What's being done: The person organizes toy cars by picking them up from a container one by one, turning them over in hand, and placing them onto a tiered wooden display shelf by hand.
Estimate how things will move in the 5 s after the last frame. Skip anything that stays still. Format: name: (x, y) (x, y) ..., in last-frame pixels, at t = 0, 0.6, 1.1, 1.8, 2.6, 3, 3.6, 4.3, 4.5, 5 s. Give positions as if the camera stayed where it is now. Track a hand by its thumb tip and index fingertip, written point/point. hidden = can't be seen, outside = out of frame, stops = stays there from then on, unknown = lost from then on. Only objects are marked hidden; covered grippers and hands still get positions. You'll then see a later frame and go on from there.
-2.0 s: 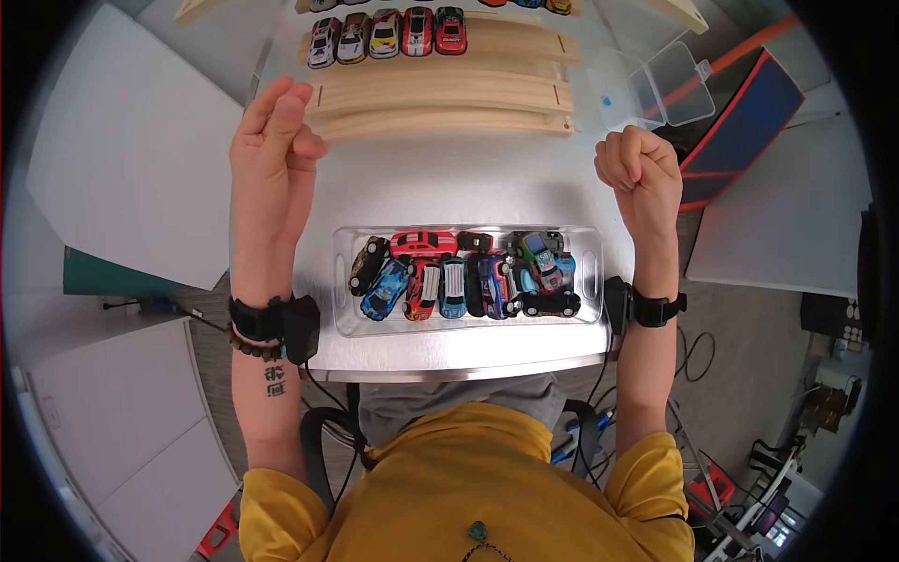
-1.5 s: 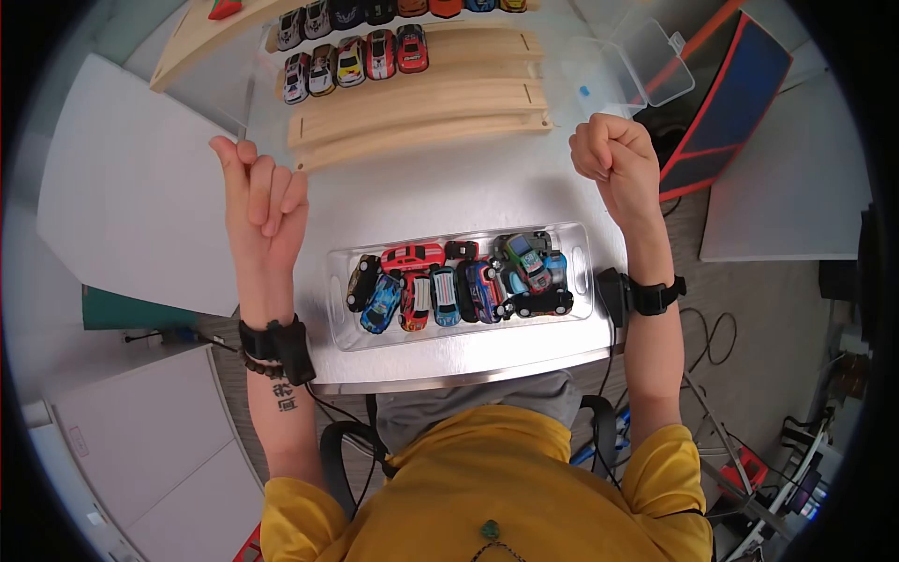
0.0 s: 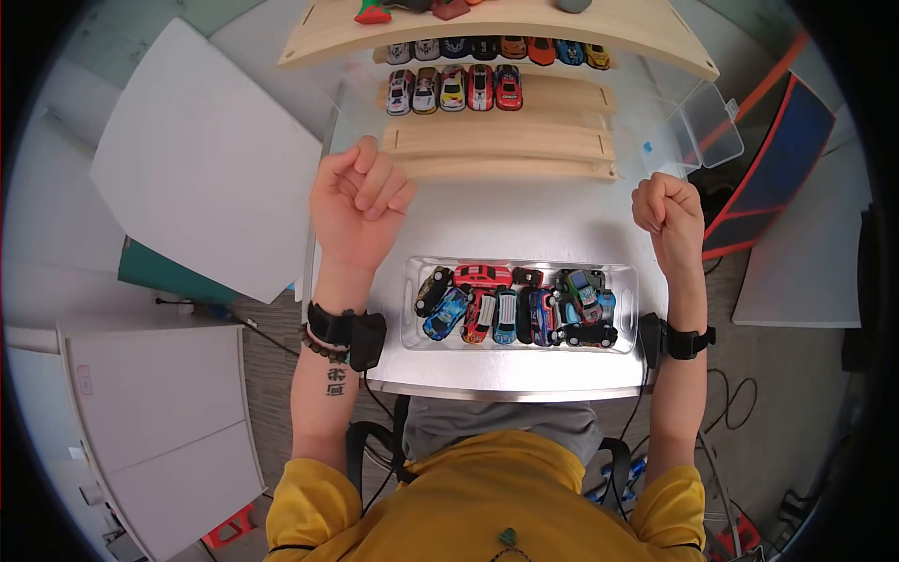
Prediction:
left hand: (353, 146)/(353, 170) (371, 192)/(355, 185) (390, 204)/(359, 193) (386, 195)/(353, 182) (358, 179)/(355, 183) (358, 175)/(355, 181) (382, 188)/(354, 176) (366, 149)/(353, 180) (365, 144)/(351, 184) (392, 143)/(365, 176)
right hand: (648, 207)/(662, 219) (649, 206)/(662, 218) (649, 206)/(662, 217) (627, 191)/(625, 182) (629, 195)/(630, 190) (629, 194)/(628, 187) (630, 191)/(641, 190) stops

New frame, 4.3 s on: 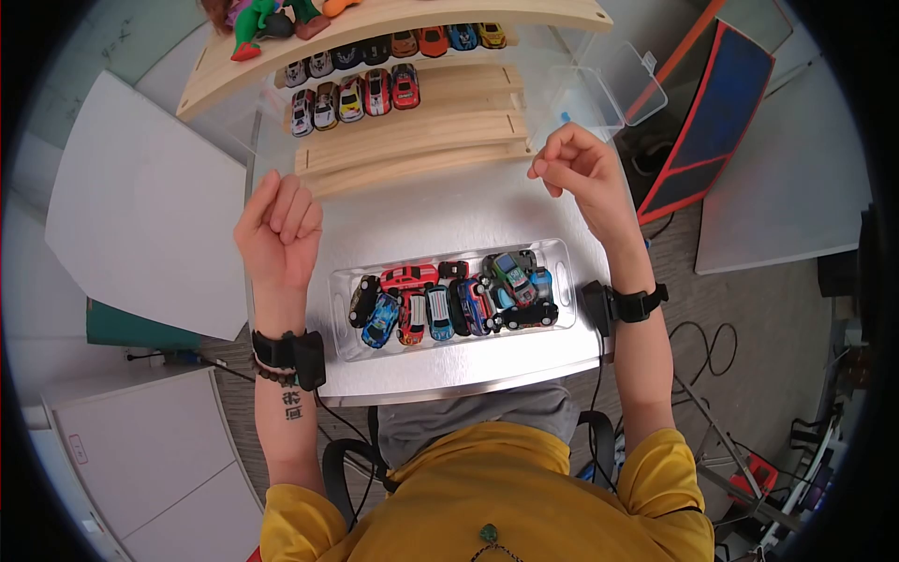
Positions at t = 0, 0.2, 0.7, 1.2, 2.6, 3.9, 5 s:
left hand: (270, 177)/(264, 209) (270, 172)/(263, 213) (297, 165)/(277, 203) (297, 166)/(278, 201) (309, 176)/(278, 206) (283, 198)/(262, 216) (241, 174)/(249, 207)
right hand: (542, 164)/(553, 160) (543, 164)/(553, 160) (543, 165)/(552, 161) (543, 166)/(552, 160) (543, 166)/(552, 161) (543, 170)/(592, 180) (533, 293)/(499, 256)

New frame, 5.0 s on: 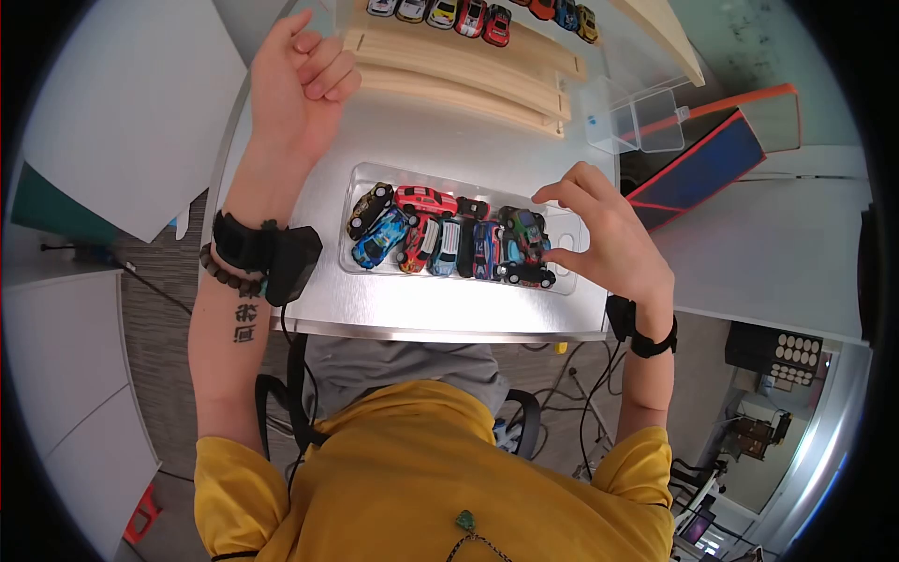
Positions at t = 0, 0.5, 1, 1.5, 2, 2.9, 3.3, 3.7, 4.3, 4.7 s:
green and gray toy car: (528, 237) (528, 238) (533, 243) (568, 194) (566, 80) (473, 126) (474, 124) (476, 122) (471, 121) (469, 115)
left hand: (307, 13)/(296, 53) (303, 15)/(297, 52) (304, 15)/(303, 47) (303, 5)/(304, 36) (302, 20)/(299, 54) (458, 111)/(480, 88) (459, 120)/(479, 103) (465, 121)/(484, 105) (469, 118)/(473, 123) (455, 112)/(471, 109)
right hand: (556, 253)/(547, 207) (544, 267)/(526, 214) (546, 266)/(533, 217) (584, 228)/(588, 157) (577, 121)/(581, 47) (521, 160)/(525, 67) (518, 160)/(530, 68) (517, 154)/(528, 67) (502, 145)/(515, 74) (509, 145)/(526, 69)

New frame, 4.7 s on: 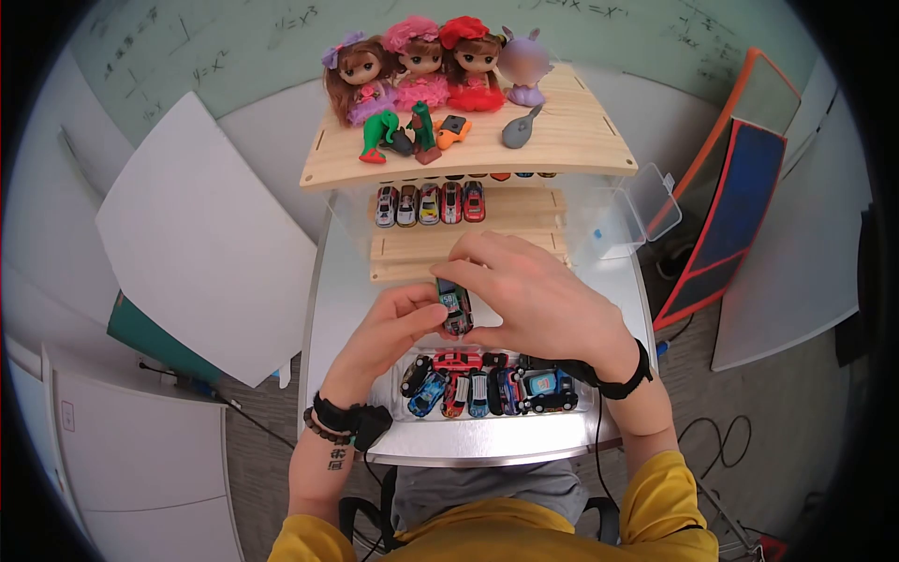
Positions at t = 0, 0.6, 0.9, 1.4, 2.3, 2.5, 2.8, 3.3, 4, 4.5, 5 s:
green and gray toy car: (454, 305) (456, 305) (456, 304) (455, 306) (510, 236) (502, 231) (501, 220) (495, 212) (495, 203) stops
left hand: (438, 311)/(458, 296) (441, 314)/(458, 302) (445, 310)/(458, 308) (446, 310)/(459, 299) (330, 247)/(335, 276) (312, 251)/(316, 292) (311, 254)/(313, 295) (316, 256)/(315, 293) (311, 253)/(316, 294) (307, 253)/(317, 293) (315, 260)/(325, 287)

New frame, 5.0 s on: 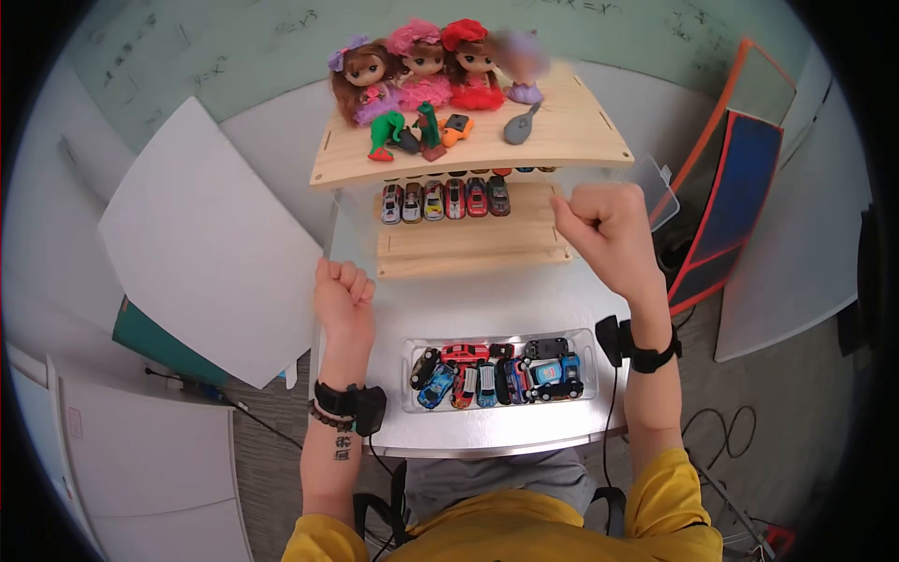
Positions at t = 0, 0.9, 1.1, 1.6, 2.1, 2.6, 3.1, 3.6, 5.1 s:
left hand: (324, 254)/(335, 280) (360, 262)/(351, 260) (362, 262)/(354, 263) (363, 264)/(368, 258) (366, 263)/(374, 262) (371, 262)/(376, 262) (367, 261)/(372, 270) (369, 259)/(377, 268) (383, 264)/(377, 261)
right hand: (553, 209)/(589, 225) (580, 265)/(597, 269) (576, 268)/(574, 268) (572, 259)/(560, 254) (575, 255)/(565, 254) (574, 253)/(564, 251) (571, 261)/(560, 258) (574, 261)/(563, 253) (572, 263)/(568, 271)

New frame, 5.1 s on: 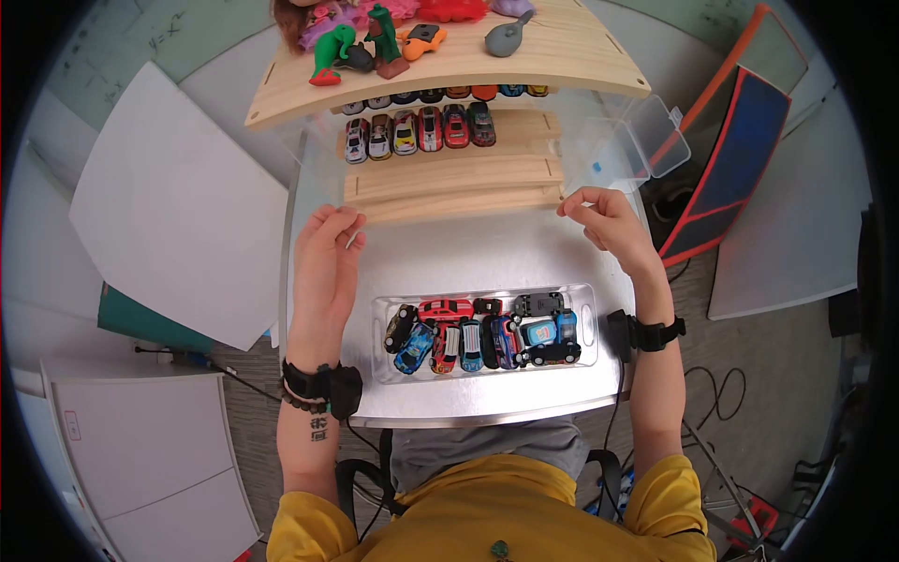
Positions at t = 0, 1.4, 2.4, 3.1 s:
left hand: (345, 212)/(339, 209) (331, 201)/(314, 248) (355, 203)/(322, 242) (355, 203)/(327, 238)
right hand: (569, 206)/(564, 215) (574, 208)/(620, 214) stops

